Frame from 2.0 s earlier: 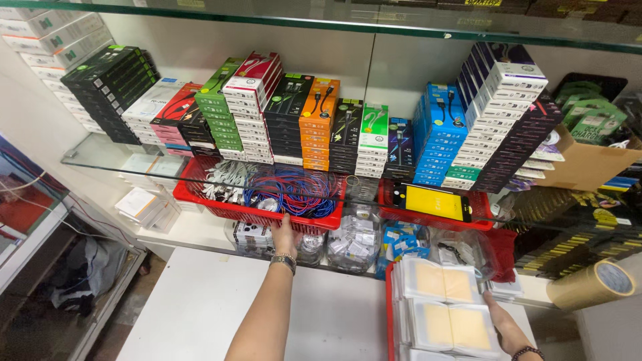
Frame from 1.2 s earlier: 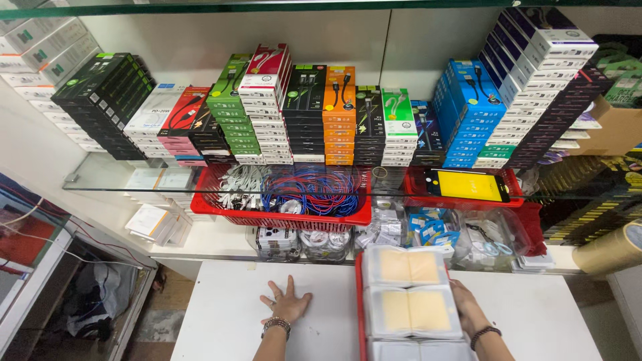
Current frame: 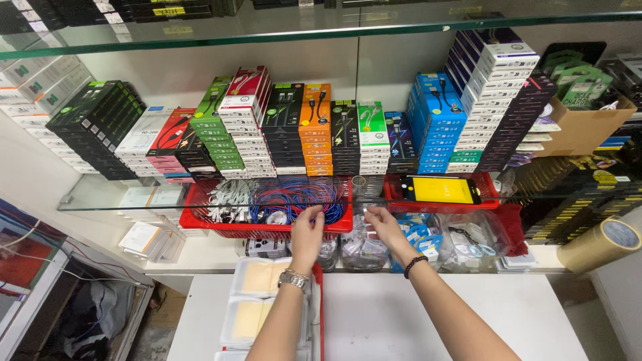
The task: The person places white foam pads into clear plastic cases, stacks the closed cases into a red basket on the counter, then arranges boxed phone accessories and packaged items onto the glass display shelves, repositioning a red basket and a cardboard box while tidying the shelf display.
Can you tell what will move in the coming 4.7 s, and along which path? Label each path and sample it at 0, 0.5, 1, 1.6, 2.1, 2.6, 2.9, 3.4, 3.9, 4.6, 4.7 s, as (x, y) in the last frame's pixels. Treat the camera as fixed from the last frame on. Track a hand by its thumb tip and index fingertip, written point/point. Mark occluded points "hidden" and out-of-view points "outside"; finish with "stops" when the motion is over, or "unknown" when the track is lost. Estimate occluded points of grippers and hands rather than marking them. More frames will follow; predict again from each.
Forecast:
rubber band: (359, 182) (357, 175) (439, 303) (440, 308) stops
yellow and black screen protectors: (441, 190) (441, 190) (441, 190) (424, 192) (429, 199) (430, 207) (449, 217) (464, 238) (582, 306) outside hidden
left hand: (321, 212)/(319, 207) (345, 225)/(343, 221) (377, 261)/(378, 256) (384, 185)/(374, 186) (387, 207)/(370, 198) (389, 216)/(386, 218) (412, 238)/(407, 235) (447, 241)/(433, 222) (537, 314)/(522, 303) outside (525, 348)/(528, 351)
right hand: (368, 215)/(367, 212) (350, 183)/(353, 178) (428, 296)/(430, 293) (433, 196)/(448, 184) (437, 201)/(445, 182) (463, 203)/(473, 199) (443, 214)/(441, 202) (456, 221)/(452, 210) (567, 319)/(563, 302) outside/(589, 358) (579, 353)/(587, 334)

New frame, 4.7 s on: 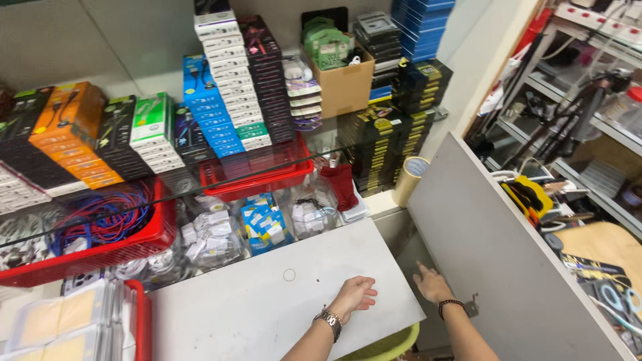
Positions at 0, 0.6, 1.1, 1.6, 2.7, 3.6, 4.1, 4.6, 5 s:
red cloth: (339, 186) (339, 186) (339, 186) (342, 187) (218, 163) (347, 132) (367, 93) (362, 115) (362, 115)
left hand: (368, 282)/(374, 283) (255, 204)/(261, 197) (277, 229)/(284, 224) (272, 234)/(278, 229) (174, 231)/(182, 223) (211, 216)/(220, 209) (249, 183)/(256, 178) (275, 164)/(266, 158) (275, 162)/(275, 154)
right hand: (409, 269)/(415, 253) (278, 188)/(273, 186) (320, 209)/(327, 198) (351, 214)/(348, 209) (209, 185)/(226, 162) (347, 147)/(360, 136) (356, 123)/(374, 98) (310, 147)/(304, 144) (295, 154)/(293, 140)

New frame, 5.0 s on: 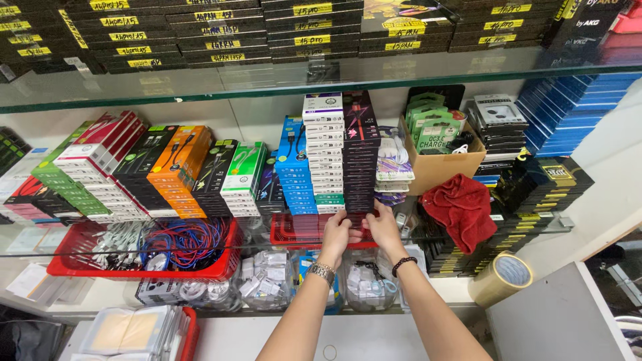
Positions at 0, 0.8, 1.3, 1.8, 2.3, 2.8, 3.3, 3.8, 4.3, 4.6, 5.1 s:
stack of black and pink cable boxes: (360, 130) (364, 147) (367, 156) (379, 240) (373, 317) (356, 325) (366, 305) (384, 337) (392, 339) stops
stack of black and pink cable boxes: (359, 191) (364, 213) (367, 223) (375, 320) outside outside outside (354, 354) stops
left hand: (348, 221)/(350, 211) (350, 248)/(349, 235) (343, 182)/(373, 189) (351, 277)/(369, 265) (347, 360)/(362, 352) (316, 337)/(330, 334) (357, 314)/(343, 309) (348, 334)/(329, 329) (300, 217)/(298, 207) (310, 175)/(323, 172) (332, 190)/(329, 174)
right hand: (370, 215)/(372, 199) (384, 234)/(387, 215) (386, 182)/(358, 189) (411, 278)/(388, 267) outside/(381, 353) (397, 336)/(383, 328) (378, 335)/(368, 323) (393, 356)/(388, 348) (389, 210)/(381, 209) (376, 149)/(374, 159) (373, 146)/(362, 153)

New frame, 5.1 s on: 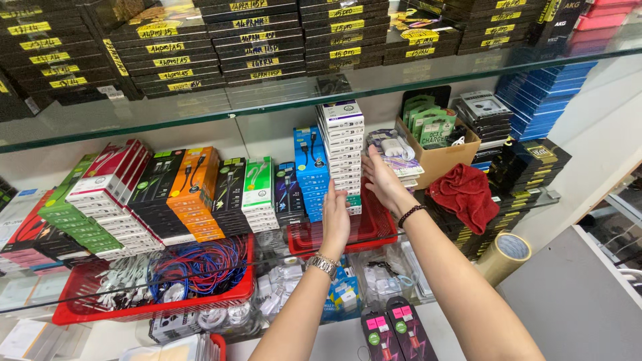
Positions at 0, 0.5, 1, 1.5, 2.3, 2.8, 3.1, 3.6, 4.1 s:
red basket of clear plastic cases: (176, 350) (176, 350) (176, 350) (176, 350) (176, 350) (176, 350) (176, 350) outside outside
stack of purple and white cable boxes: (341, 128) (349, 131) (370, 135) (394, 250) (331, 353) (353, 349) (354, 339) stops
left hand: (340, 194)/(333, 180) (335, 143)/(321, 149) (358, 145)/(370, 142) (359, 256)/(375, 255) (310, 347)/(324, 348) (340, 330)/(333, 329) (313, 319)/(288, 309) outside/(230, 343) (291, 234)/(286, 223)
right hand: (373, 148)/(359, 157) (379, 115)/(366, 134) (393, 142)/(373, 142) (407, 287)/(392, 264) (382, 310)/(379, 293) (412, 312)/(396, 329) (381, 266)/(381, 258) (238, 324)/(239, 331) (335, 220)/(333, 219)

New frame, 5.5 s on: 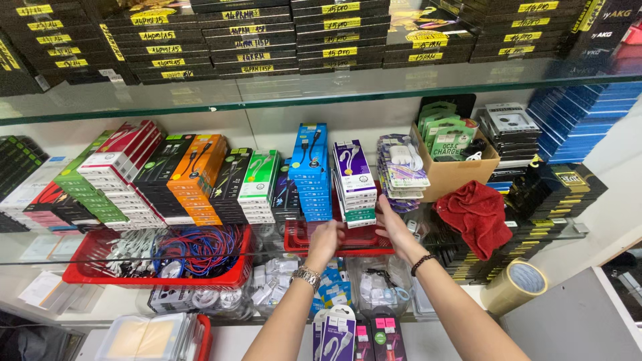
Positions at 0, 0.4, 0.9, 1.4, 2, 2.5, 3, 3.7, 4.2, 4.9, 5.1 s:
stack of purple, white and teal cable boxes: (354, 180) (351, 179) (355, 212) (272, 346) (307, 352) (300, 346) stops
stack of light blue cable boxes: (310, 153) (310, 153) (310, 153) (310, 153) (310, 153) (310, 153) (314, 154) (286, 212) (251, 336) outside outside
stack of light blue cable boxes: (317, 205) (317, 205) (317, 205) (317, 205) (317, 205) (317, 205) (317, 205) (317, 205) (317, 205) (317, 205) (316, 188)
left hand: (334, 216)/(340, 219) (341, 177)/(353, 179) (347, 240)/(343, 219) (273, 360)/(286, 346) (308, 341)/(288, 321) (280, 195)/(288, 190) (288, 152)/(305, 168) (290, 245)/(281, 210) (247, 357)/(251, 329) (290, 231)/(299, 228) (312, 216)/(319, 215)
right hand: (383, 196)/(371, 202) (376, 170)/(352, 183) (363, 241)/(365, 215) outside/(302, 326) (339, 298)/(342, 305) (354, 183)/(353, 192) (335, 159)/(331, 173) (323, 243)/(320, 225) (307, 275)/(304, 267) (353, 209)/(350, 209) (341, 191)/(339, 199)

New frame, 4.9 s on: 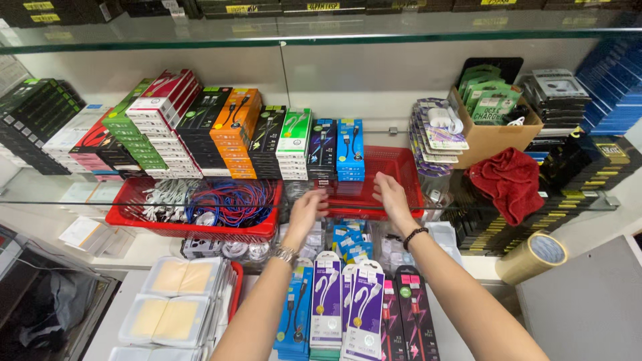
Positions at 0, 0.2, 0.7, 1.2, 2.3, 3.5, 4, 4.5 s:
stack of light blue cable boxes: (350, 148) (349, 148) (365, 148) (289, 274) (309, 293) stops
stack of black and dark blue cable boxes: (322, 147) (322, 147) (322, 147) (322, 147) (323, 147) (272, 287) (285, 303) (285, 303)
left hand: (316, 194)/(325, 192) (338, 181)/(344, 181) (328, 178)/(334, 177) (295, 260)/(291, 253) (331, 216)/(322, 188) (282, 283)/(258, 260) (274, 228)/(272, 221) (293, 183)/(293, 179)
right hand: (380, 176)/(375, 177) (369, 158)/(364, 167) (373, 164)/(365, 168) (332, 247)/(328, 241) (336, 152)/(336, 165) (331, 243)/(327, 237) (348, 209)/(342, 210) (316, 143)/(323, 155)

